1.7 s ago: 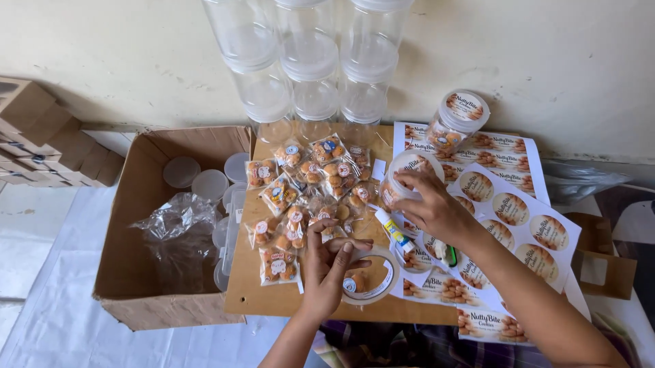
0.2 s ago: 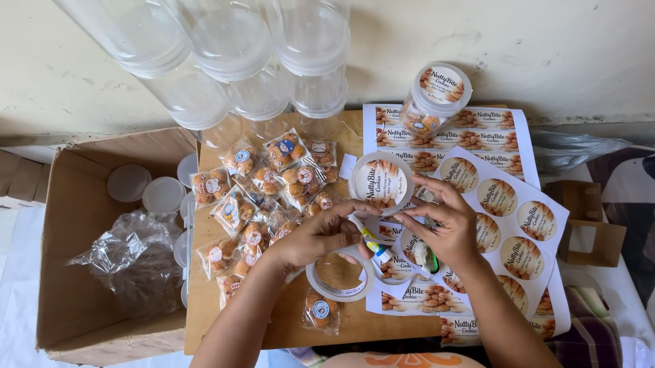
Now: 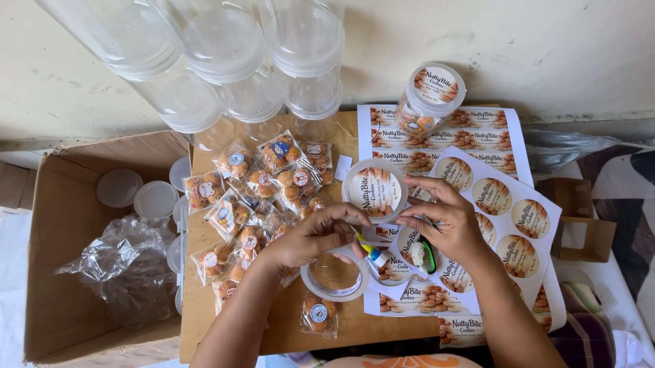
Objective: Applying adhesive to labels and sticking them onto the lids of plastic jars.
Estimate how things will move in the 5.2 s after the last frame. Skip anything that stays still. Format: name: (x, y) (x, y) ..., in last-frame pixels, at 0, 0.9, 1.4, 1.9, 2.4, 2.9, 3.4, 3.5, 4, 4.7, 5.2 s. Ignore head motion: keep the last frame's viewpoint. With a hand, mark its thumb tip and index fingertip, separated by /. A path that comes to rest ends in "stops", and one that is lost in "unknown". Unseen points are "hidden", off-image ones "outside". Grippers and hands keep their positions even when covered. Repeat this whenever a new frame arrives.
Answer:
clear lidded jar of cookies: (374, 192) (374, 192) (374, 192) (374, 192) (368, 218) (374, 220) (376, 222) (377, 226) (371, 216) stops
round NuttyBite label: (375, 190) (375, 190) (375, 190) (375, 190) (375, 190) (379, 222) (386, 215) (396, 208) (406, 213) (397, 255) (397, 255)
roll of tape: (335, 272) (322, 281) (356, 282) (414, 305) (443, 238) (441, 238) stops
yellow and blue glue stick: (369, 248) (369, 248) (369, 248) (369, 248) (369, 248) (369, 248) hidden hidden hidden (351, 284) (426, 276)
left hand: (352, 239)/(370, 227) (351, 250)/(367, 250) (379, 275)/(394, 280) (402, 283)/(413, 258) (384, 243)/(353, 182) (391, 249)/(349, 190) (392, 251)/(355, 197) (398, 257)/(354, 197) (392, 244)/(349, 194) (354, 242)/(319, 200) (405, 297)/(410, 264)
right hand: (402, 216)/(403, 213) (417, 211)/(426, 179) (386, 294)/(397, 282) (435, 289)/(433, 273) (446, 221)/(445, 204) (396, 246)/(395, 217) (402, 229)/(398, 226) (409, 218)/(409, 213) (421, 214)/(419, 222) (347, 287)/(355, 271) (446, 276)/(434, 262)

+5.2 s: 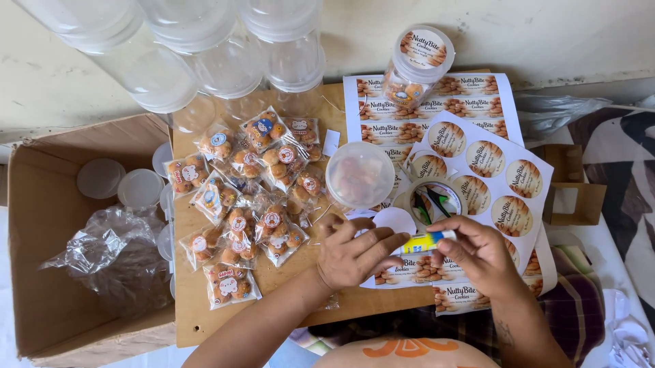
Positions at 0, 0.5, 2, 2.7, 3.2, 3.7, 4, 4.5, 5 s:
round NuttyBite label: (394, 223) (394, 223) (394, 223) (394, 223) (394, 223) (388, 237) (394, 259) (402, 257) (402, 258)
yellow and blue glue stick: (422, 242) (546, 211) (391, 279) (387, 279) (508, 242) (402, 259) (415, 267) (449, 252) (403, 249)
left hand: (402, 266)/(405, 234) (347, 210)/(359, 212) (389, 292)/(399, 255) (389, 289)/(403, 276) (377, 339)/(408, 286) (357, 316)/(358, 261) (370, 276)/(360, 245) (382, 289)/(374, 267) (387, 293)/(380, 267)
right hand: (442, 244)/(429, 231) (563, 228)/(557, 207) (412, 289)/(422, 273) (419, 274)/(396, 279) (534, 251)/(527, 237) (407, 287)/(399, 265) (427, 295)/(412, 274) (461, 261)/(458, 246) (407, 254)/(405, 238)

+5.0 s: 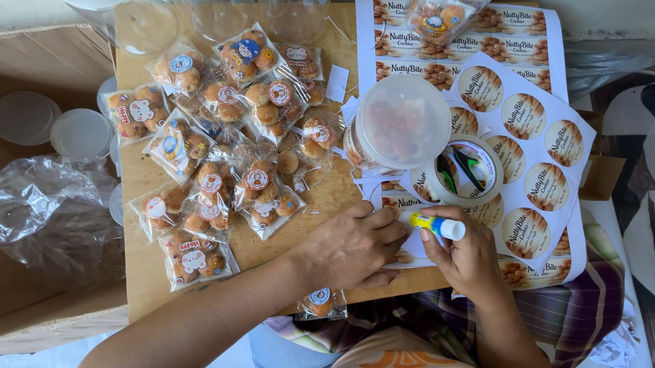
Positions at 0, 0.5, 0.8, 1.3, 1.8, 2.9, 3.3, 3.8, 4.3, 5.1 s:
round NuttyBite label: (418, 233) (416, 233) (416, 233) (417, 233) (418, 233) (419, 231) (416, 226) (404, 234) stops
yellow and blue glue stick: (436, 224) (437, 221) (441, 218) (448, 216) (458, 222) (440, 251) (432, 250) (432, 251) (434, 253) (421, 263)
left hand: (398, 274)/(389, 243) (396, 272)/(391, 241) (395, 271)/(392, 240) (395, 267)/(392, 241) (394, 268)/(391, 240) (396, 266)/(387, 246) (396, 266)/(403, 242) (394, 270)/(392, 251) (390, 268)/(383, 250) (386, 254)/(383, 252)
right hand: (426, 228)/(423, 209) (424, 223)/(425, 206) (430, 221)/(430, 202) (436, 221)/(439, 204) (448, 228)/(449, 212) (426, 262)/(427, 247) (417, 263)/(419, 241) (416, 263)/(417, 240) (417, 262)/(419, 244) (405, 273)/(408, 261)

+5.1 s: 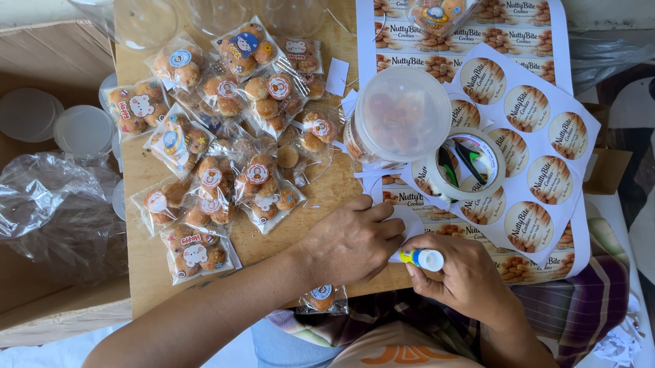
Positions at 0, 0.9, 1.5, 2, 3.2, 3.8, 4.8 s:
round NuttyBite label: (405, 227) (390, 242) stops
yellow and blue glue stick: (421, 258) (462, 242) (461, 223) (462, 216) (397, 216) (395, 212) (383, 212)
left hand: (386, 249)/(383, 247) (375, 226)/(405, 214) (379, 198)/(389, 182) (388, 212)/(404, 198) (410, 224)/(381, 214) (405, 211)/(382, 209) (343, 202)/(374, 167)
right hand: (405, 268)/(408, 256) (465, 256)/(481, 232) (455, 235)/(458, 213) (467, 231)/(449, 189) (402, 233)/(432, 214) (401, 223)/(433, 220) (395, 230)/(402, 205)

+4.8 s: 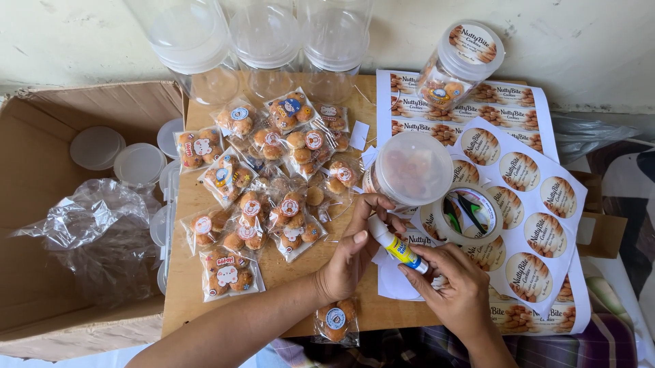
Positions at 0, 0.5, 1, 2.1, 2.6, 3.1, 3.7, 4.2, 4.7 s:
clear lidded jar of cookies: (409, 171) (409, 171) (409, 171) (409, 171) (412, 175) (407, 188) (420, 198) (415, 203) (418, 204)
round NuttyBite label: (397, 281) (397, 281) (397, 281) (430, 270) (481, 197) (480, 201) (502, 220) (509, 220) (447, 201)
yellow and blue glue stick: (397, 246) (399, 250) (360, 217) (369, 226) stops
left hand: (364, 235)/(390, 211) (382, 266)/(401, 225) (375, 224)/(363, 183) (380, 217)/(373, 168) (395, 229)/(371, 171) (406, 227)/(362, 171) (385, 220)/(376, 190) (394, 217)/(385, 173) (387, 216)/(396, 174)
right hand: (405, 270)/(412, 247) (400, 269)/(411, 248) (427, 255)/(427, 234) (420, 280)/(422, 268) (477, 198)/(481, 187) (476, 201)/(466, 188) (483, 226)/(478, 183) (495, 227)/(502, 214) (462, 201)/(455, 197)

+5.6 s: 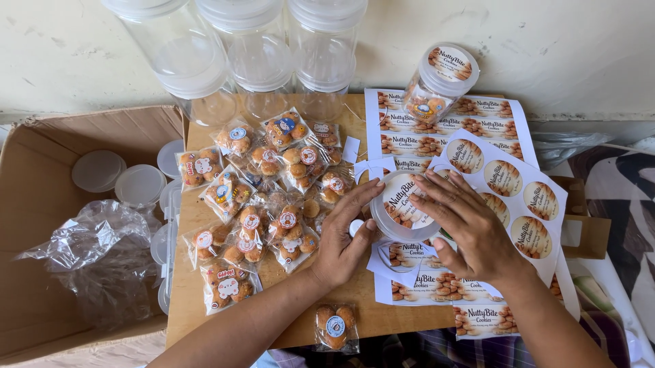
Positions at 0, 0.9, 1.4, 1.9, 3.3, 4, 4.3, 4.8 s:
clear lidded jar of cookies: (403, 208) (403, 212) (399, 200) (388, 81) stops
round NuttyBite label: (409, 202) (401, 211) (407, 197) (388, 69) (398, 61) stops
yellow and blue glue stick: (357, 229) (357, 229) (357, 229) (362, 235) (369, 208) (356, 120) stops
left hand: (369, 222)/(381, 184) (374, 228)/(362, 178) (382, 230)/(354, 185) (382, 228)/(381, 207) (366, 230)/(356, 181) (374, 237)/(385, 211) (361, 219)/(375, 203) (344, 235)/(363, 209)
right hand: (435, 241)/(410, 203) (389, 275)/(379, 193) (401, 238)/(377, 170) (366, 109)/(379, 40) (372, 210)/(366, 194) (358, 125)/(362, 83) (376, 336)/(374, 342) (385, 229)/(385, 199)

